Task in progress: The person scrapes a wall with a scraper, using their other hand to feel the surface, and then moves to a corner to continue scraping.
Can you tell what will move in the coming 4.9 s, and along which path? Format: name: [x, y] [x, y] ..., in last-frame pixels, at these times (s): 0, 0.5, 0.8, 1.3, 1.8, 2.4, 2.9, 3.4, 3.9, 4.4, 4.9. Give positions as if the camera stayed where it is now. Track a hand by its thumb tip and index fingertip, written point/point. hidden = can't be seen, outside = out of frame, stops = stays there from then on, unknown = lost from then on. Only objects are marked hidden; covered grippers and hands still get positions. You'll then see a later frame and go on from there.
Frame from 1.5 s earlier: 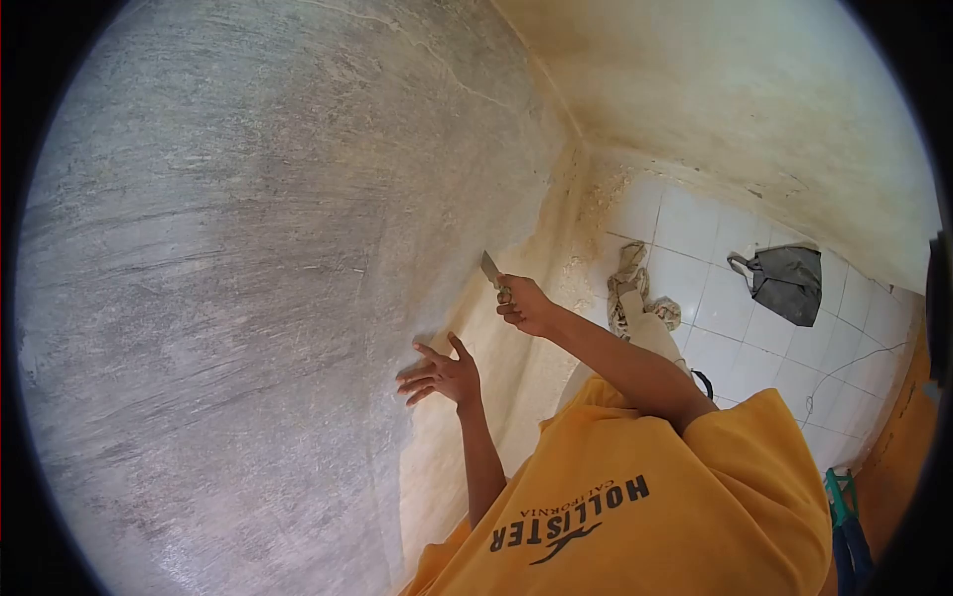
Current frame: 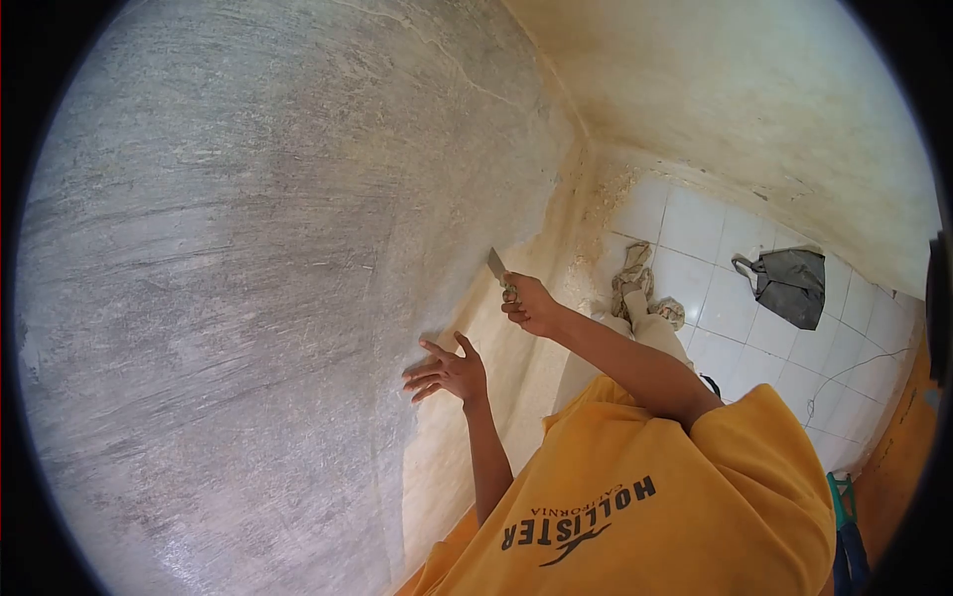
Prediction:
metal scraper with green handle: [502, 276] [510, 272] [508, 275] [492, 313] [446, 411] [428, 437] [425, 433] [425, 452] [427, 449] [427, 439] [426, 447]
left hand: [460, 334]/[416, 340] [460, 334]/[417, 341] [464, 335]/[419, 339] [479, 375]/[435, 367] [453, 460]/[413, 463] [426, 482]/[391, 489] [432, 477]/[392, 489] [438, 473]/[398, 481] [441, 483]/[401, 491] stops
right hand: [504, 275]/[509, 283] [511, 273]/[516, 280] [507, 275]/[513, 282] [494, 325]/[492, 320] [453, 425]/[450, 404] [428, 451]/[428, 434] [427, 444]/[429, 432] [428, 465]/[427, 445] [430, 459]/[430, 446] [428, 451]/[426, 435] [428, 456]/[427, 437]

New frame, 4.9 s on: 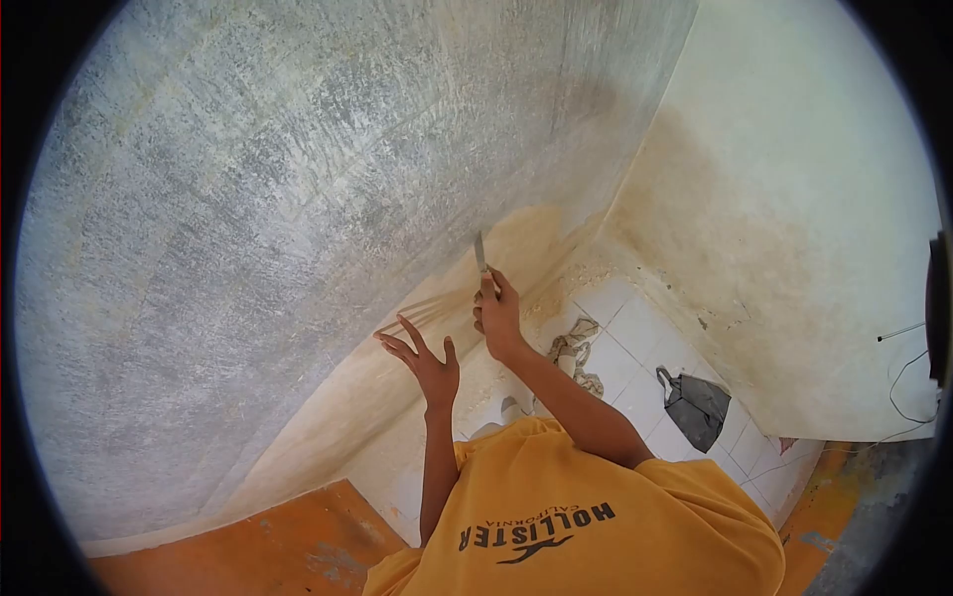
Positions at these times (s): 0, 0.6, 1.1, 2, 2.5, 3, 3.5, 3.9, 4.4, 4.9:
metal scraper with green handle: [482, 268] [491, 257] [493, 255] [509, 247] [498, 262] [652, 353] [690, 329] [727, 290] [733, 192] [721, 63]
left hand: [448, 337]/[400, 316] [448, 335]/[400, 314] [451, 331]/[401, 312] [457, 323]/[403, 309] [466, 321]/[414, 305] [546, 315]/[523, 278] [632, 289]/[614, 251] [682, 240]/[667, 203] [665, 145]/[655, 118] [669, 56]/[667, 30]
right hand: [488, 272]/[482, 265] [498, 258]/[491, 257] [501, 258]/[494, 262] [507, 248]/[500, 253] [510, 273]/[501, 274] [651, 353]/[646, 352] [689, 326]/[687, 318] [730, 298]/[724, 289] [729, 188]/[724, 180] [719, 63]/[716, 51]

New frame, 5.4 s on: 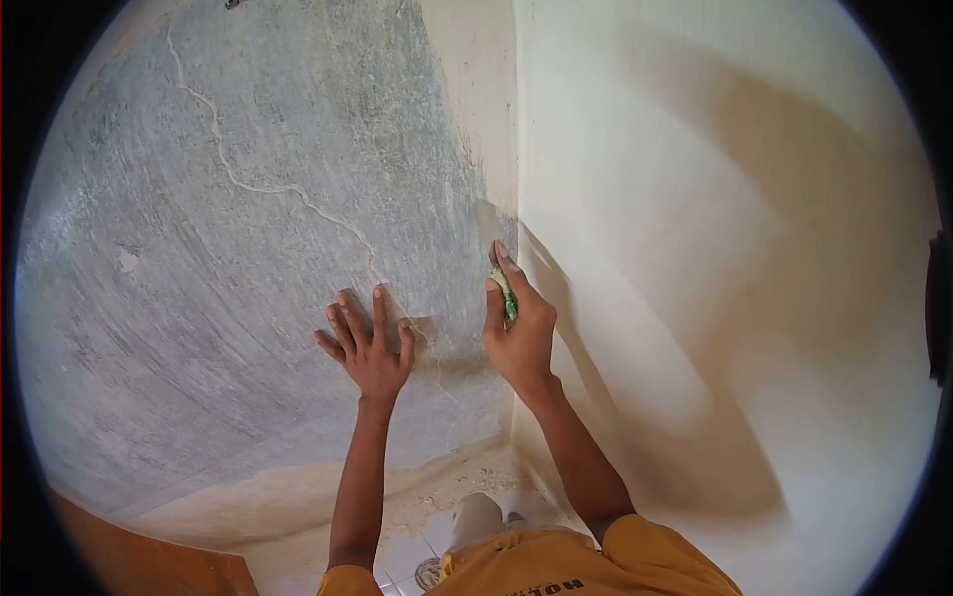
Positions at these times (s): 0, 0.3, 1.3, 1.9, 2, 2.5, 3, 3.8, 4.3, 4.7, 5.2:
metal scraper with green handle: [499, 271] [503, 276] [506, 276] [510, 277] [509, 281] [506, 295] [512, 273] [517, 280] [526, 263] [527, 268] [524, 273]
right hand: [498, 290]/[504, 251] [503, 298]/[506, 259] [507, 296]/[510, 256] [508, 293]/[515, 253] [508, 302]/[513, 262] [507, 302]/[512, 263] [508, 289]/[515, 254] [516, 299]/[524, 263] [522, 283]/[532, 248] [526, 288]/[533, 253] [522, 291]/[527, 258]

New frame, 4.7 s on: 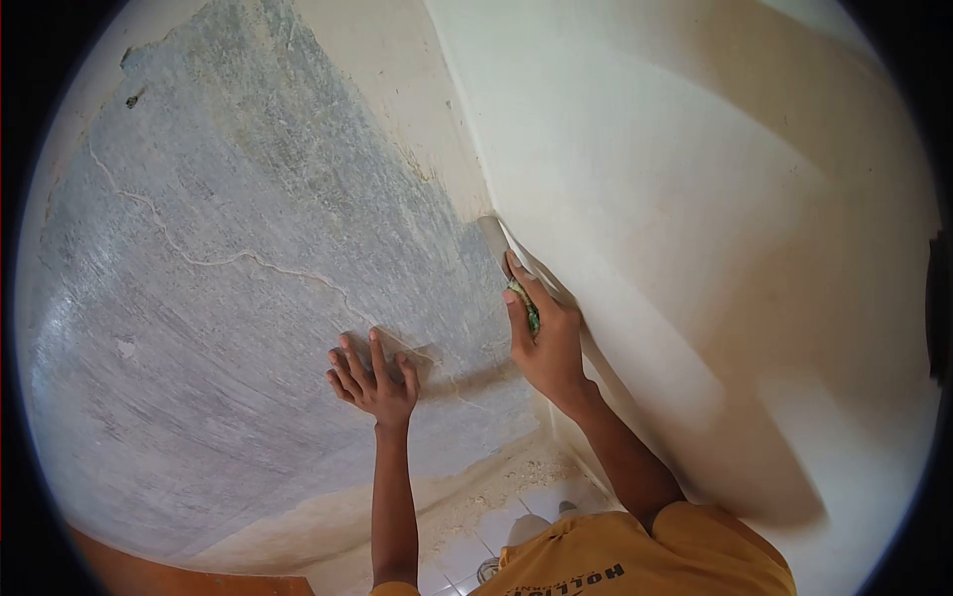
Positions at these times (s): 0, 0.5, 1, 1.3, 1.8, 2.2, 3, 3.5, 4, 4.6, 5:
metal scraper with green handle: [511, 279] [509, 285] [511, 288] [513, 313] [514, 288] [515, 282] [506, 285] [506, 282] [510, 283] [505, 286] [504, 293]
right hand: [513, 301]/[515, 261] [509, 305]/[511, 267] [511, 304]/[512, 268] [516, 320]/[514, 285] [517, 307]/[517, 271] [519, 303]/[518, 267] [512, 306]/[511, 266] [512, 298]/[512, 262] [512, 301]/[511, 264] [510, 302]/[512, 266] [505, 312]/[506, 270]

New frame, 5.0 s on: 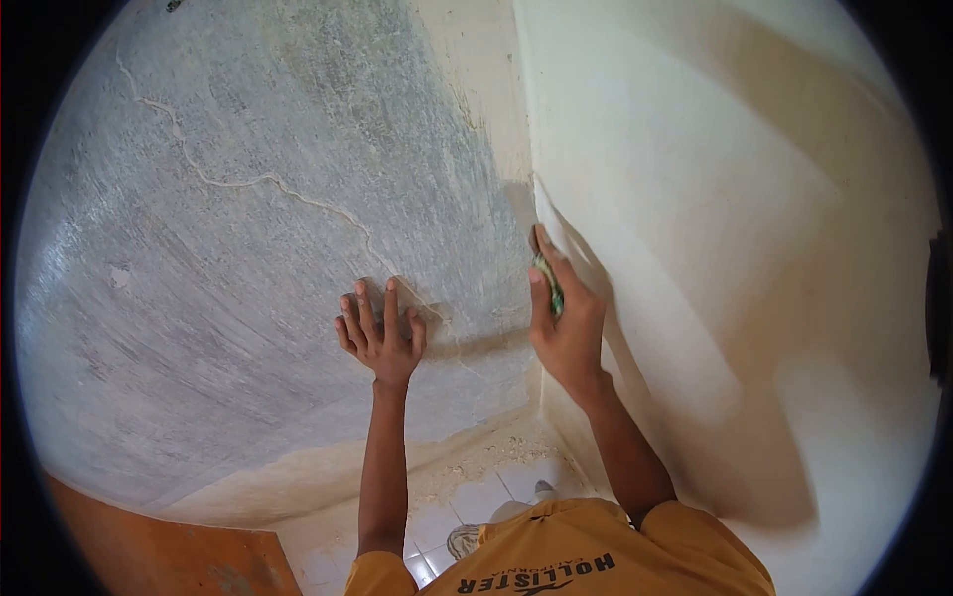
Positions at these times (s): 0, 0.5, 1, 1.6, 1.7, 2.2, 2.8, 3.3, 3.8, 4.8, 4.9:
metal scraper with green handle: [538, 255] [516, 248] [514, 268] [519, 255] [516, 260] [518, 244] [514, 241] [517, 263] [517, 230] [521, 262] [516, 255]
right hand: [536, 274]/[543, 231] [516, 268]/[521, 223] [514, 279]/[520, 237] [519, 272]/[524, 229] [517, 270]/[523, 227] [518, 267]/[523, 223] [513, 264]/[520, 219] [519, 273]/[524, 231] [516, 248]/[521, 202] [523, 275]/[523, 235] [519, 267]/[521, 225]

